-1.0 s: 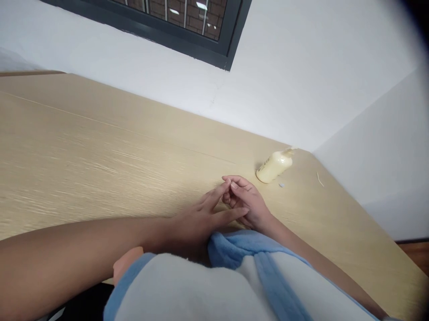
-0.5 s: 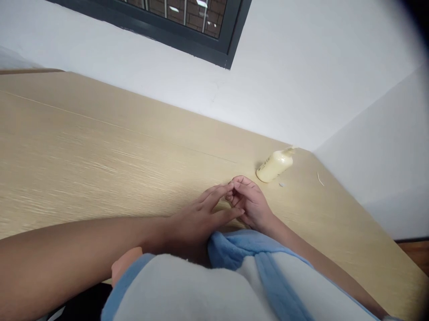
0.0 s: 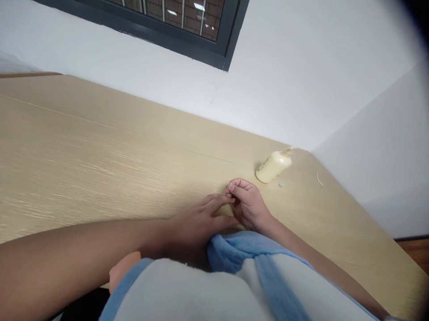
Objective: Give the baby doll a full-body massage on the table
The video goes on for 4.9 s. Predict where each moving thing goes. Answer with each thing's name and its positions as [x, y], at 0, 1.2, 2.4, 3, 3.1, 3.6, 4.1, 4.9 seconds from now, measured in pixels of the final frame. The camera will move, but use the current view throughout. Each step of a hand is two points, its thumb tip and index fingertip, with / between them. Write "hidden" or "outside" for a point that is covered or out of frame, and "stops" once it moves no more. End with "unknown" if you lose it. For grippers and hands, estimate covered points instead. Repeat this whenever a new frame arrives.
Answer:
left hand: [221, 268]/[245, 227] [221, 269]/[247, 231] [224, 265]/[248, 234] stops
right hand: [228, 187]/[231, 191] [226, 190]/[229, 193] [225, 191]/[229, 193] [224, 191]/[228, 193] [223, 191]/[227, 193] [224, 193]/[227, 194] [223, 189]/[225, 190] [223, 185]/[220, 187]

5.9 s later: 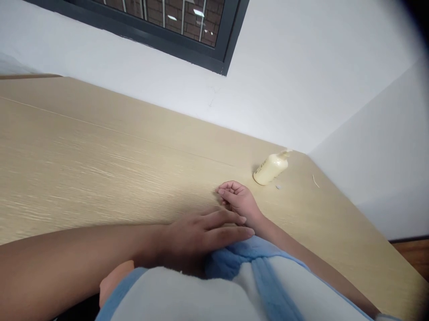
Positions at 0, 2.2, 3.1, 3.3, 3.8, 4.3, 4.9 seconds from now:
baby doll in blue and white outfit: [221, 290] [210, 192] [211, 191] [211, 190] [211, 195] [209, 213] [206, 210]
left hand: [225, 267]/[257, 236] [204, 176]/[203, 178] [203, 174]/[192, 178] [201, 174]/[197, 165] [202, 174]/[200, 171] [204, 180]/[206, 172] [205, 143]/[202, 151]
right hand: [219, 189]/[221, 191] [239, 174]/[228, 176] [234, 176]/[240, 192] [234, 178]/[235, 181] [234, 182]/[232, 179] [234, 186]/[229, 179] [238, 154]/[236, 158]

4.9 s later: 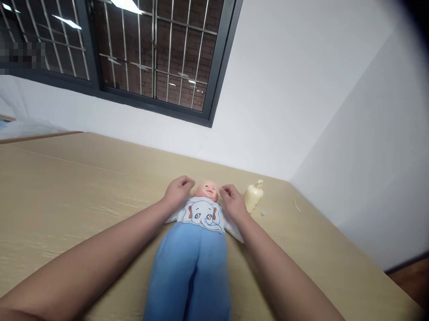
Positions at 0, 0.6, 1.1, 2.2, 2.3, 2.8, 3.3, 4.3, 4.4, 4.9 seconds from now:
left hand: [195, 182]/[193, 188] [207, 183]/[206, 182] [208, 187]/[206, 183] [206, 188]/[206, 180] [205, 188]/[206, 180] [209, 186]/[207, 181] [207, 187]/[206, 181] [208, 187]/[207, 182] [209, 187]/[207, 182] [206, 187]/[206, 181]
right hand: [221, 189]/[221, 191] [212, 184]/[210, 182] [212, 189]/[213, 181] stops

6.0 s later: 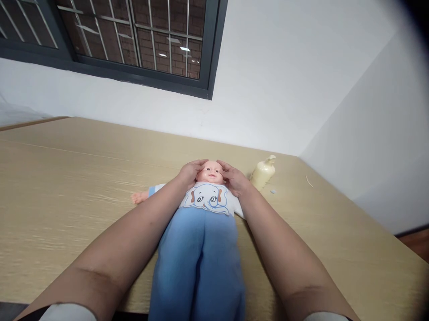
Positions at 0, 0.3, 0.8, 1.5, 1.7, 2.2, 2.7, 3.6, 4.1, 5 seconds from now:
left hand: [209, 166]/[208, 160] [214, 168]/[212, 161] [210, 167]/[210, 161] [213, 168]/[210, 163] [212, 169]/[210, 163] [213, 184]/[209, 160] [212, 178]/[208, 160] stops
right hand: [218, 171]/[218, 162] [214, 169]/[218, 163] [218, 170]/[218, 162] [216, 167]/[218, 163] [217, 170]/[217, 163] [212, 183]/[221, 159] [213, 178]/[219, 160] stops

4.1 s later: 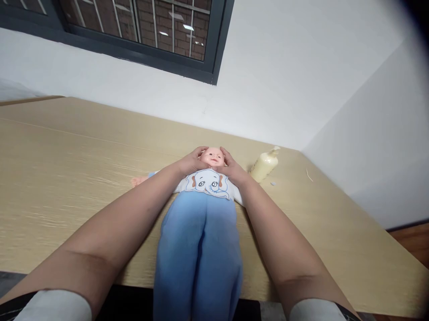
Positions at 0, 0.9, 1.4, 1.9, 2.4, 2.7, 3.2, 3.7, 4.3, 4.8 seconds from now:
left hand: [212, 168]/[210, 149] [212, 168]/[210, 149] [210, 167]/[210, 149] [212, 168]/[210, 148] [209, 167]/[210, 149] [208, 165]/[210, 150] [211, 168]/[209, 149] [210, 168]/[209, 149] [205, 164]/[211, 149] [209, 148]/[210, 147]
right hand: [214, 168]/[222, 147] [214, 167]/[222, 147] [215, 169]/[222, 147] [214, 167]/[221, 147] [215, 168]/[220, 147] [219, 166]/[220, 148] [214, 169]/[220, 147] [214, 168]/[221, 147] [218, 167]/[220, 148] [267, 145]/[259, 137]

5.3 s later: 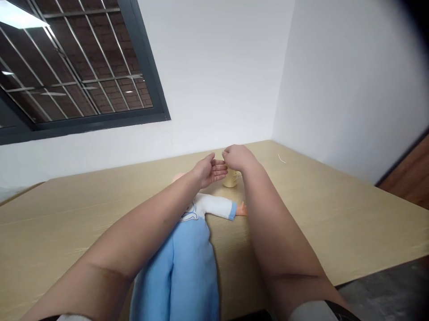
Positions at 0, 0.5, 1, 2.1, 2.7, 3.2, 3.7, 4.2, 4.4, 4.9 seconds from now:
left hand: [214, 153]/[224, 163] [215, 150]/[225, 156] [167, 151]/[186, 150] [133, 159]/[153, 155] [137, 159]/[152, 155] [151, 163]/[154, 159] [148, 163]/[156, 156] [137, 158]/[152, 156] [134, 158]/[149, 155] [138, 160]/[162, 156]
right hand: [222, 153]/[225, 160] [218, 160]/[223, 160] [159, 192]/[165, 168] [137, 221]/[139, 186] [134, 234]/[134, 186] [124, 240]/[144, 188] [121, 243]/[138, 187] [123, 220]/[138, 173] [128, 223]/[134, 179] [121, 231]/[136, 178]

